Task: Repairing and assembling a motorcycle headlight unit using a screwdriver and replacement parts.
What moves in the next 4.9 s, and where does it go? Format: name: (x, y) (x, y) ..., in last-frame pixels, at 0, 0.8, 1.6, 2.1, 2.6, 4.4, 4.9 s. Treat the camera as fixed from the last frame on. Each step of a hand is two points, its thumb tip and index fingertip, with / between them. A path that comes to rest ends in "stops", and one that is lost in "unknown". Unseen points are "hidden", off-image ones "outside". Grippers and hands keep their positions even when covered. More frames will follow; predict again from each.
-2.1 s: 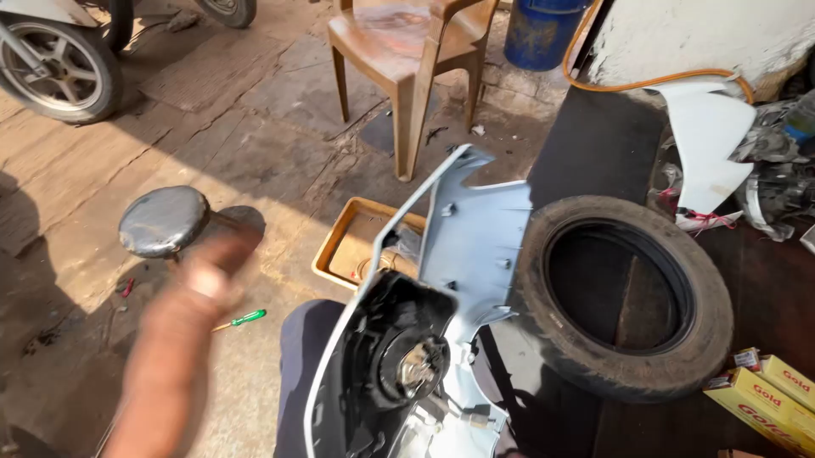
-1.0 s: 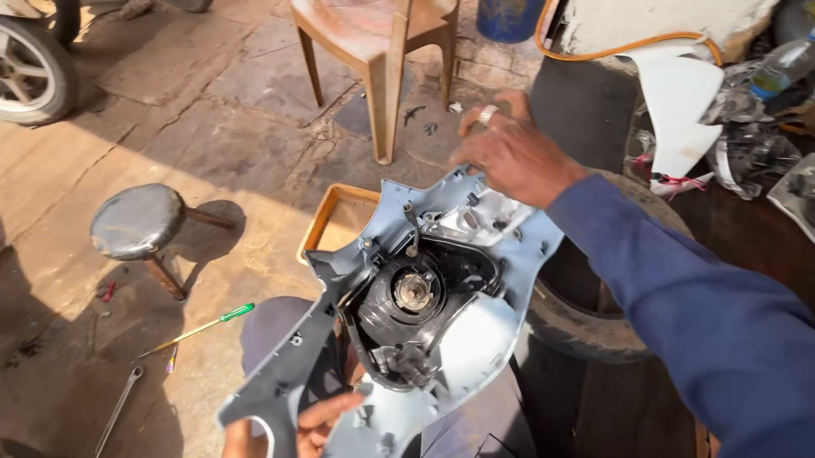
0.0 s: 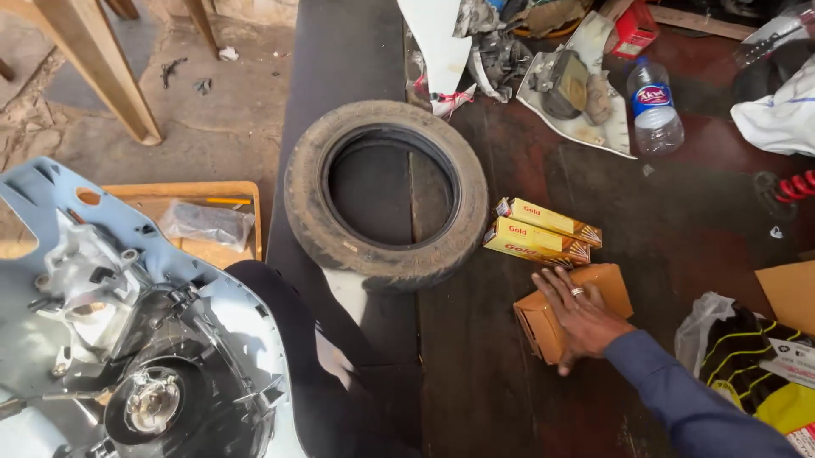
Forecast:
light blue headlight cowl with black headlamp: (140, 350) (84, 426) stops
brown cardboard box with white label: (573, 309) (483, 208) (380, 189) (320, 158) (115, 225) hidden hidden
shiny new clear indicator lamp: hidden hidden hidden hidden hidden (121, 365) (254, 371)
left hand: (83, 445)/(77, 417) (419, 219)/(384, 191) (317, 202)/(348, 180) (282, 243)/(270, 209) (222, 325)/(213, 293) outside (139, 438)/(138, 430)
right hand: (555, 379)/(542, 278) (565, 235)/(626, 208) (506, 168)/(495, 152) (441, 152)/(434, 138) (203, 169)/(304, 143) unknown

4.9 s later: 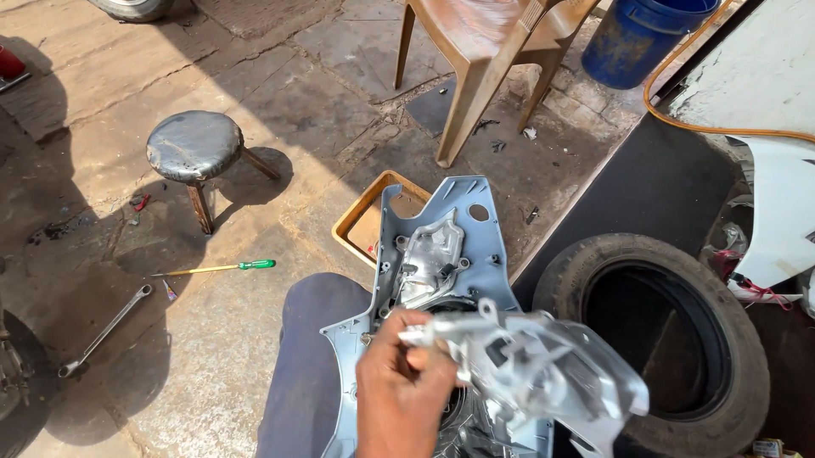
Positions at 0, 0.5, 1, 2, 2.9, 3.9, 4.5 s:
light blue headlight cowl with black headlamp: (439, 324) (439, 324) (440, 324) (416, 335) (413, 335) (424, 341) (432, 338)
shiny new clear indicator lamp: (535, 371) (660, 410) outside outside (476, 390) outside outside
left hand: (438, 346)/(438, 341) (475, 412)/(470, 386) (395, 282)/(380, 239) (340, 446)/(308, 401) (448, 453)/(418, 387) outside/(341, 435) outside/(344, 438)

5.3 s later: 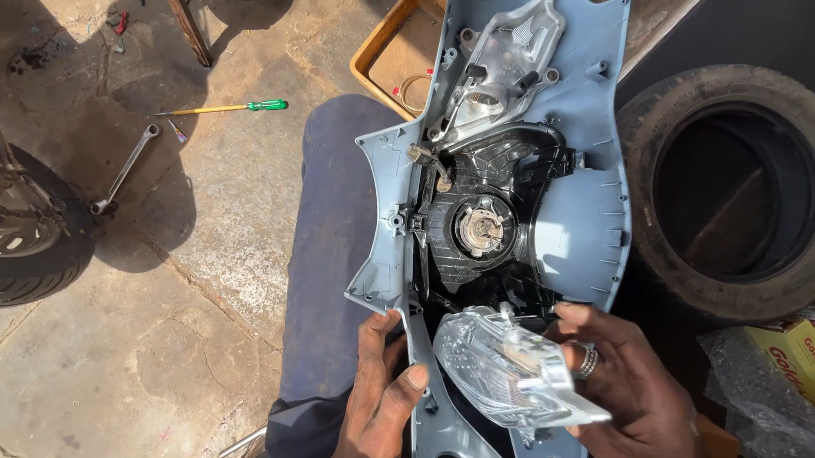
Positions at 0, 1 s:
shiny new clear indicator lamp: (512, 369) (478, 385)
left hand: (414, 356)/(388, 317) (416, 369)/(404, 332)
right hand: (562, 396)/(564, 322) (521, 408)/(533, 363)

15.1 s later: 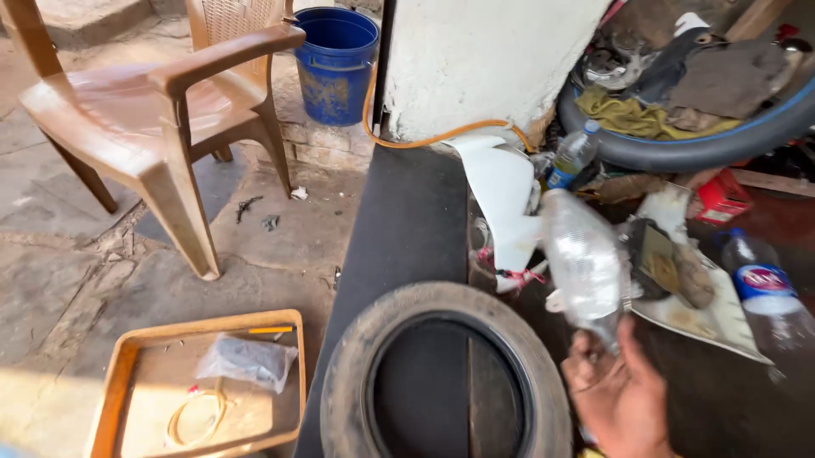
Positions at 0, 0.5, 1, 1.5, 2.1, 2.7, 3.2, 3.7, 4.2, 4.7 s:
dusty old indicator lamp: (586, 265) (465, 444) outside outside outside outside outside outside outside outside
right hand: (628, 327)/(601, 319) outside outside outside outside outside outside outside outside outside

